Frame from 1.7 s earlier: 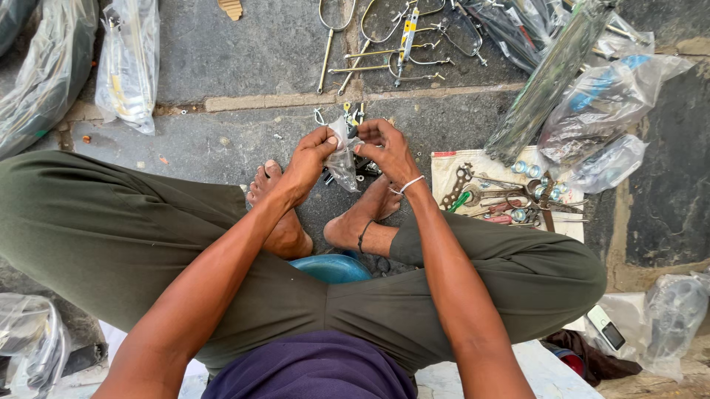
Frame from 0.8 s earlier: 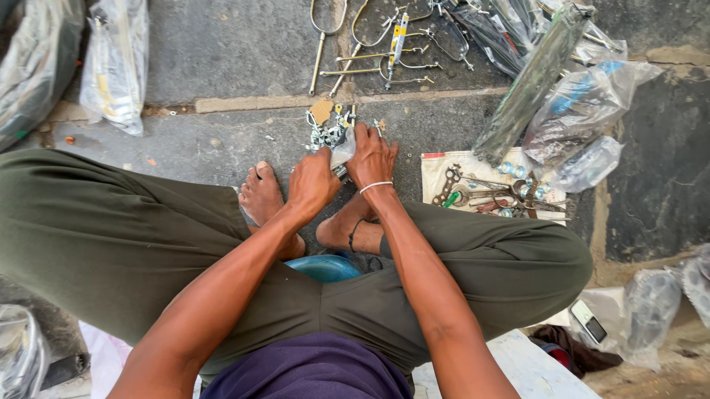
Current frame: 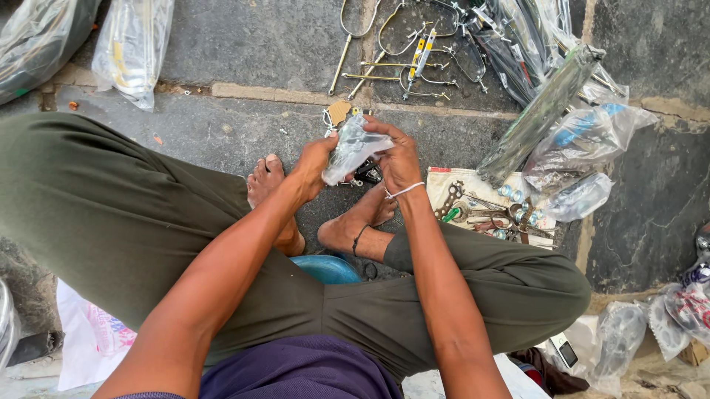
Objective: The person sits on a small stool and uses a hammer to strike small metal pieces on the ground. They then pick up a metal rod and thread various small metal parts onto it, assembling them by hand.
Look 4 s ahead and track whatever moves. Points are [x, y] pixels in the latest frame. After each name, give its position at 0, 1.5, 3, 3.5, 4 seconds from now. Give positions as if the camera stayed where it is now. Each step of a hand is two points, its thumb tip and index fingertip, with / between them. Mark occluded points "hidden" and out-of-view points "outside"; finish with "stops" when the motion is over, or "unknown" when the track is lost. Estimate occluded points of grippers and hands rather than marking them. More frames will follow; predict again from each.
pile of small metal parts: [349, 150] [349, 150] [323, 140] [328, 121] [339, 132]
brown cardboard scrap: [338, 112] [338, 112] hidden [368, 99] [388, 100]
left hand: [338, 131]/[351, 143] [266, 22]/[268, 25] unknown
right hand: [375, 136]/[367, 126] [417, 121]/[418, 114] [314, 180]/[367, 160] [327, 144]/[355, 122] [391, 109]/[397, 103]

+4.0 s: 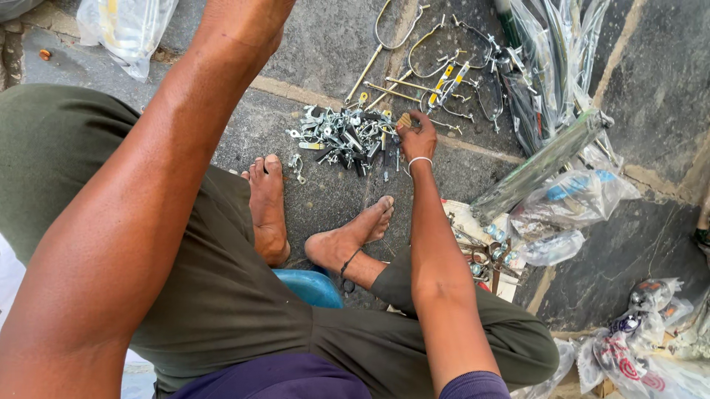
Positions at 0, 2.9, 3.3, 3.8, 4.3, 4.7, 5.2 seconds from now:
brown cardboard scrap: [405, 120] [471, 147] stops
hammer: hidden hidden hidden hidden [431, 315] [468, 277] [570, 175]
black brake pad: hidden [398, 167] [408, 147] [351, 147] [292, 84] [235, 24] [261, 28]
right hand: [401, 125]/[408, 119] [413, 165]/[403, 157] [396, 153]/[396, 151] outside [421, 312]/[424, 326] [504, 335]/[504, 350] [539, 203]/[554, 220]

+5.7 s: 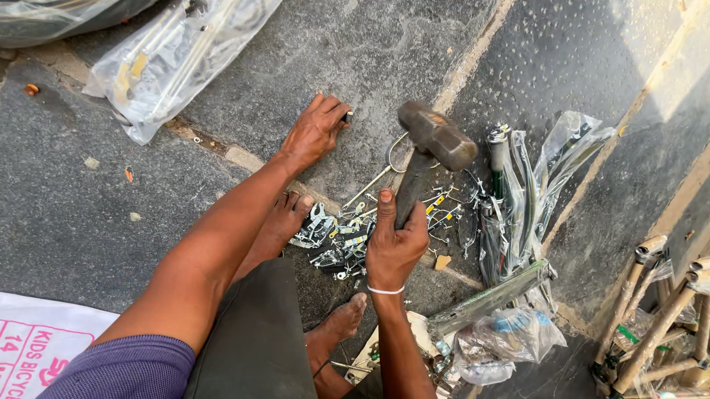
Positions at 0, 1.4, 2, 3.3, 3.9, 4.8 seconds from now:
hammer: [419, 168] [444, 274] [425, 269] [397, 169] [382, 168] [391, 239]
black brake pad: [346, 116] [306, 85] [283, 77] stops
black brake pad: hidden hidden hidden [346, 119] [345, 121] [297, 85]
left hand: [346, 127]/[350, 111] [305, 93]/[293, 82] [361, 236]/[363, 227] [350, 135]/[354, 119] [346, 136]/[352, 120] [392, 82]/[380, 60]
right hand: [387, 196]/[387, 213] [438, 275]/[419, 286] [413, 279]/[401, 287] [374, 187]/[370, 200] [358, 178]/[362, 189] [377, 257]/[364, 271]

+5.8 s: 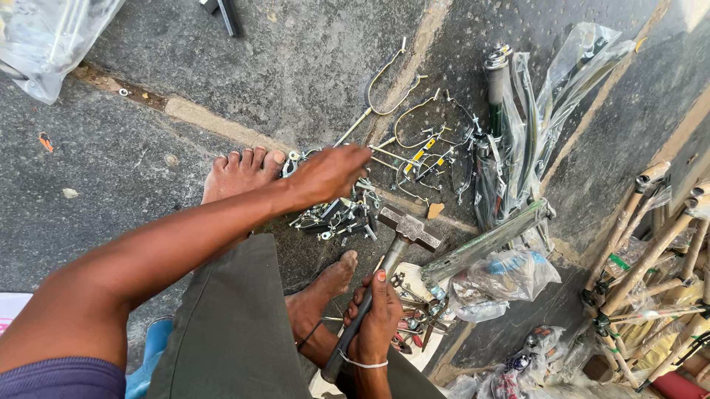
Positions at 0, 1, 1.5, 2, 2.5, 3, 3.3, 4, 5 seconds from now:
hammer: [394, 255] [431, 150] [368, 115] [395, 190] [441, 261] [414, 251] [413, 247] [382, 192] [335, 105]
black brake pad: hidden [306, 49] [307, 51] [243, 1] [214, 27] stops
left hand: [352, 171]/[362, 161] [307, 63]/[314, 44] [303, 67]/[309, 45] [240, 19]/[234, 7] [360, 221]/[346, 200] [354, 227]/[354, 206] [354, 225]/[361, 217] [314, 69]/[327, 54] [312, 73]/[318, 53]
right hand: [384, 276]/[365, 286] [380, 162]/[380, 161] [334, 128]/[340, 139] [377, 206]/[367, 222] [429, 275]/[408, 284] [402, 266]/[385, 273] [399, 264]/[383, 272] [368, 217]/[352, 231] [324, 124]/[337, 123]

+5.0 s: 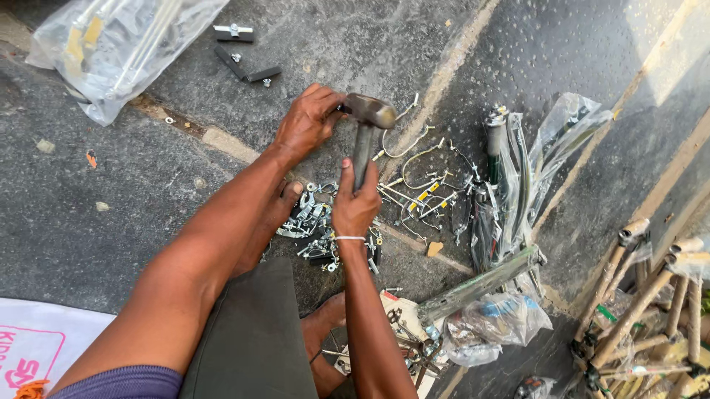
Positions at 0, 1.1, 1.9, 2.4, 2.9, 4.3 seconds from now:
hammer: [363, 142] [484, 237] [417, 283] [446, 310] [422, 281] [390, 295]
black brake pad: [342, 106] [338, 103] [289, 56] [279, 54] [268, 51] [268, 51]
black brake pad: hidden hidden hidden hidden [370, 124] [288, 52]
left hand: [343, 112]/[351, 95] [335, 111]/[342, 94] [294, 79]/[281, 52] [361, 221]/[356, 212] [370, 132]/[379, 110] [286, 80]/[283, 56]
right hand: [353, 159]/[362, 158] [430, 236]/[447, 225] [403, 304]/[396, 307] [431, 325]/[419, 322] [407, 303]/[397, 301] [376, 311]/[367, 320]

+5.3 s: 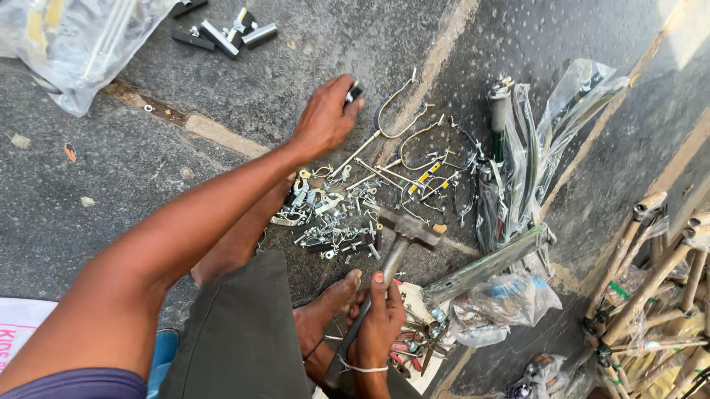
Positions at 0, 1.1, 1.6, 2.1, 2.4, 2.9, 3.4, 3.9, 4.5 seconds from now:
hammer: [395, 255] [370, 130] [386, 301] [396, 294] [409, 294] [405, 288] [385, 284] [366, 282] [558, 222]
black brake pad: [353, 94] [349, 55] [249, 45] stops
black brake pad: hidden hidden [380, 247] [380, 247] [382, 248] [389, 251] [354, 125] [352, 46] [339, 48]
left hand: [364, 105]/[357, 93] [337, 67]/[344, 46] [291, 135]/[301, 110] [356, 238]/[361, 232] [358, 250]/[364, 239] [380, 245]/[387, 241] [376, 134]/[370, 126] [348, 61]/[347, 46] [340, 60]/[345, 40]
right hand: [381, 276]/[371, 279] [349, 156]/[349, 166] [374, 315]/[366, 323] [382, 309]/[371, 315] [394, 309]/[381, 317] [390, 304]/[380, 312] [373, 302]/[364, 312] [352, 298]/[343, 304] [462, 225]/[473, 206]

